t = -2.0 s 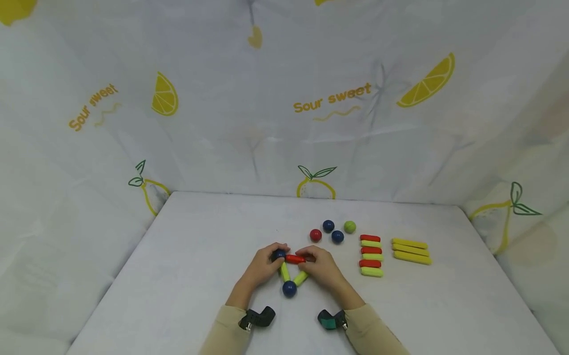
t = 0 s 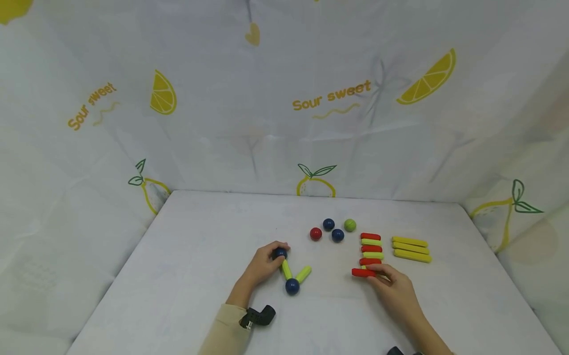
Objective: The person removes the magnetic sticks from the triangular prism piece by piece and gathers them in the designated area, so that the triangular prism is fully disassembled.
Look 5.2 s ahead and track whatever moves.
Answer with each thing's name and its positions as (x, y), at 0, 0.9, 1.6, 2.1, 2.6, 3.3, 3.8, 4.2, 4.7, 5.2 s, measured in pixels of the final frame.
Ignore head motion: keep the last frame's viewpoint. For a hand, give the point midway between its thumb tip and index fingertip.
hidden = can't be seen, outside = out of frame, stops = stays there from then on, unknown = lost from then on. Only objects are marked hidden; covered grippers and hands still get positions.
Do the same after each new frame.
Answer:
red magnetic stick: (363, 273) (373, 275) stops
lime green magnetic stick: (303, 274) (303, 274) (303, 274) (303, 274) (303, 274) (304, 276) (313, 262) (331, 261) (373, 282) (377, 283)
lime green magnetic stick: (286, 269) (286, 269) (286, 269) (286, 269) (286, 269) (286, 270) (289, 268) (296, 259) stops
dark blue ball: (293, 286) (293, 286) (293, 286) (293, 286) (293, 286) (291, 287) (298, 282) (310, 265) (311, 257) (312, 256)
right hand: (373, 272) (388, 276) (386, 266) (343, 269) (313, 266) (310, 275) (319, 263) (340, 262) (381, 280) (388, 283)

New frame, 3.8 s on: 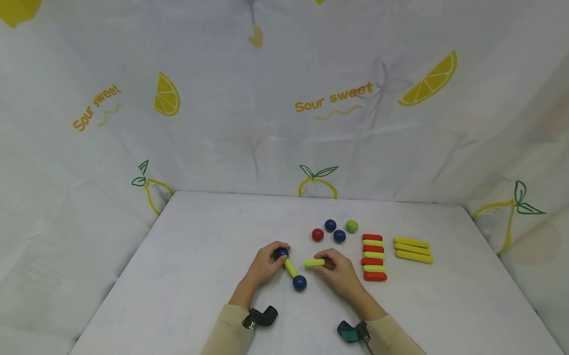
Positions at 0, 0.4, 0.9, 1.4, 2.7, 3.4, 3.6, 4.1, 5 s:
lime green magnetic stick: (315, 262) (333, 262) (375, 283) stops
lime green magnetic stick: (291, 268) (298, 260) stops
dark blue ball: (300, 283) (312, 265) (313, 258) (314, 257) (314, 258) (315, 258) (316, 259) (315, 257) (330, 244)
right hand: (321, 264) (341, 263) (383, 281) (390, 284) (336, 255) (321, 258) (321, 258) (321, 257) (336, 243)

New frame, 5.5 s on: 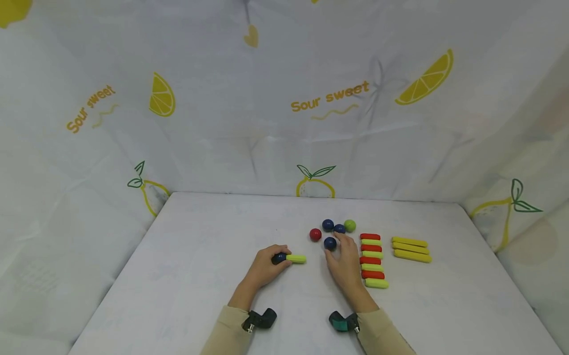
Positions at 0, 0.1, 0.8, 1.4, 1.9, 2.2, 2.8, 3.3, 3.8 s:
lime green magnetic stick: (296, 258) (296, 258) (300, 261) (304, 259) (315, 258) (352, 274) (377, 291) stops
dark blue ball: (279, 257) (279, 257) (283, 260) (287, 259) (286, 259) (287, 258) (287, 259) (288, 256) (293, 230)
left hand: (298, 260) (298, 260) (301, 262) (301, 261) (301, 260) (300, 260) (301, 260) (301, 257) (306, 229)
right hand: (336, 243) (334, 242) (310, 264) (314, 261) (325, 259) (361, 273) (387, 292) (392, 293) (397, 285)

